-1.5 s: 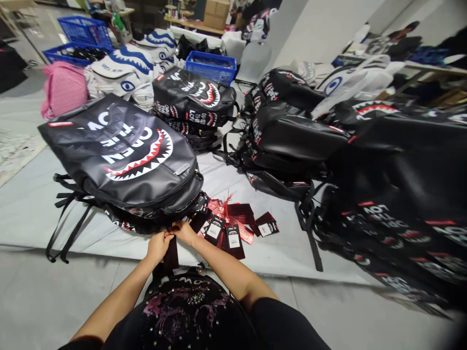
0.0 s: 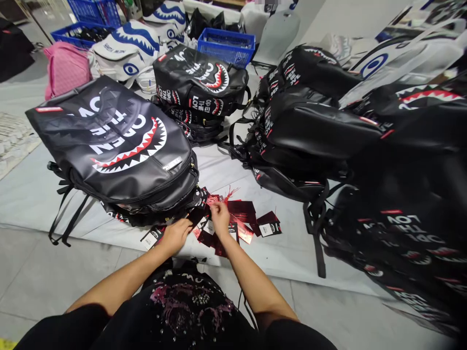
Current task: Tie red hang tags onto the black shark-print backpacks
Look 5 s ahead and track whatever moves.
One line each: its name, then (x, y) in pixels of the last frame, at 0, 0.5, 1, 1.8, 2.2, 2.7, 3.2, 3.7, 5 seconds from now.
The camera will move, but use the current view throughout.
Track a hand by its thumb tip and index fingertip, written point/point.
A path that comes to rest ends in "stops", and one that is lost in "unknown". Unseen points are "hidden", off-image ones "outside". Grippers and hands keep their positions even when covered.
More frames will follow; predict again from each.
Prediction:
red hang tag: hidden (233, 241) (237, 243) (136, 248) (126, 248) (130, 245) (114, 253) (121, 249) (123, 246)
left hand: (190, 228)/(194, 225) (222, 201)/(221, 204) (218, 213)/(219, 212) (113, 238)/(121, 235) (125, 230)/(132, 230) (131, 227)/(135, 229) (121, 234)/(121, 226) (123, 234)/(129, 234) (127, 230)/(128, 229)
right hand: (213, 206)/(212, 204) (223, 201)/(226, 203) (230, 199)/(232, 203) (141, 237)/(133, 224) (140, 234)/(139, 223) (139, 229)/(141, 229) (124, 222)/(129, 222) (125, 225)/(128, 227) (130, 228)/(127, 231)

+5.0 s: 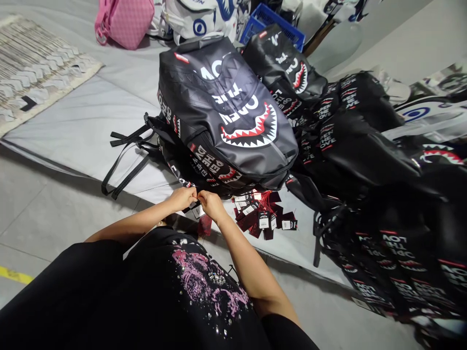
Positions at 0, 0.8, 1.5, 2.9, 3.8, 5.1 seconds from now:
left hand: (196, 198)/(196, 198) (196, 199)/(196, 197) (195, 198)/(197, 201) (196, 198)/(196, 200) (197, 196)/(196, 199) (281, 189)/(274, 177)
right hand: (201, 198)/(197, 200) (201, 197)/(198, 200) (199, 197)/(197, 198) (200, 197)/(199, 198) (200, 195)/(198, 196) (289, 219)/(284, 221)

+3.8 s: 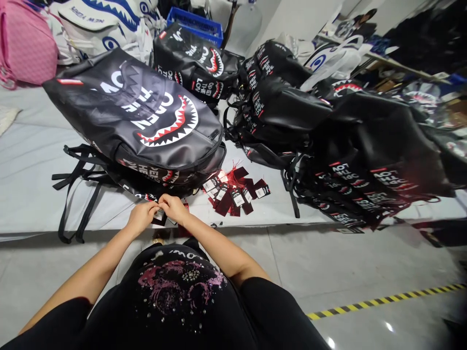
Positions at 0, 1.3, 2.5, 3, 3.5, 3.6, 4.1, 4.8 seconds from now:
red hang tag: (160, 217) (157, 233) stops
red hang tag: hidden (248, 197) (179, 199) (170, 217) (163, 223) (160, 220) (168, 218) (171, 215)
left hand: (158, 207)/(160, 210) (237, 167)/(228, 158) (163, 200)/(171, 196) (181, 200)/(183, 198) (170, 207)/(174, 192) (170, 209)/(173, 193) (175, 203)/(178, 202) (176, 199)/(181, 200)
right hand: (160, 205)/(158, 206) (253, 191)/(251, 194) (189, 198)/(183, 194) (193, 194)/(192, 196) (192, 190)/(194, 191) (192, 190)/(194, 191) (184, 195)/(179, 197) (181, 197)/(180, 201)

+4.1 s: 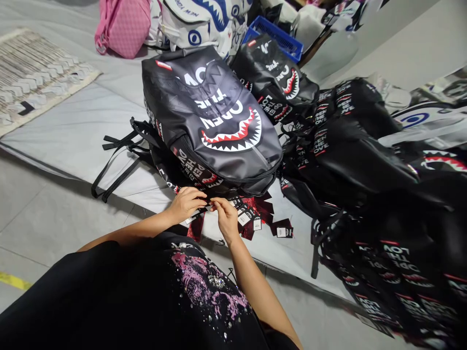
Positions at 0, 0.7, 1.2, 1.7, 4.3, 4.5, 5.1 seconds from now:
red hang tag: (191, 216) (195, 215) (190, 219) (196, 217) (212, 221) (209, 219) (215, 219)
right hand: (216, 202)/(210, 201) (212, 202)/(208, 205) (209, 204)/(205, 207) (206, 203)/(206, 205) (215, 200)/(216, 201) (218, 201)/(219, 202) (223, 202)/(223, 201)

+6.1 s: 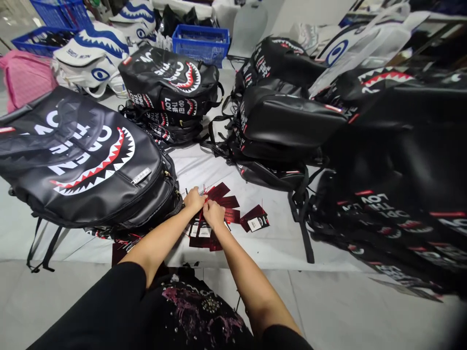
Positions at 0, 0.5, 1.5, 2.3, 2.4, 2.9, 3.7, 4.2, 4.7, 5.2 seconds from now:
red hang tag: (205, 228) (205, 235) (100, 261) (53, 302) (50, 295) (71, 277) (69, 278) (68, 279) (77, 288) (83, 283)
left hand: (206, 195)/(200, 191) (204, 202)/(206, 200) (105, 235)/(114, 229) (65, 274)/(93, 240) (72, 276)/(91, 243) (82, 251)/(91, 246) (98, 247)/(107, 247) (93, 247)/(104, 250) (99, 244)/(106, 242) (104, 243)/(106, 242)
right hand: (207, 203)/(207, 205) (210, 223)/(210, 228) (112, 243)/(111, 229) (96, 238)/(110, 237) (98, 236)/(111, 235) (93, 246)/(94, 236) (92, 251)/(95, 255) (101, 249)/(101, 252) (102, 249)/(107, 245) (100, 245)/(104, 243)

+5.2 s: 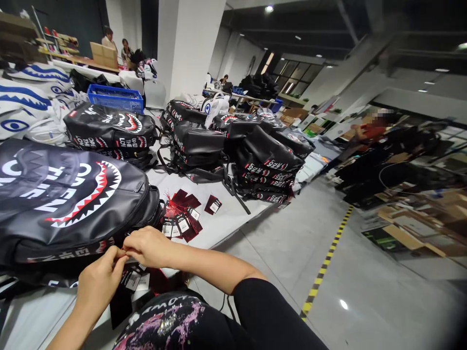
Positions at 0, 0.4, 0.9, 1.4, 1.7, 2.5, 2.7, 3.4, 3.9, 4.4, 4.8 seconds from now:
stack of black shark-print backpacks: (69, 209) (69, 209) (69, 209) (69, 209) (69, 209) (69, 209) (69, 209) (56, 205) (5, 215) outside outside
red hang tag: (133, 278) (132, 279) (125, 282) (115, 289) (116, 284) (125, 275) (125, 273) (129, 230) (129, 230) (129, 230) hidden
left hand: (125, 256)/(122, 258) (123, 255)/(121, 257) (123, 255)/(128, 255) (124, 255)/(131, 251) (127, 252)/(134, 250) (125, 256)/(129, 251) (123, 254)/(127, 252) (89, 278)/(70, 278) unknown
right hand: (125, 254)/(127, 252) (125, 252)/(126, 253) (125, 251)/(125, 255) (125, 248)/(126, 252) (128, 245)/(129, 249) (129, 248)/(128, 252) (128, 247)/(128, 250) (161, 202)/(161, 202) unknown

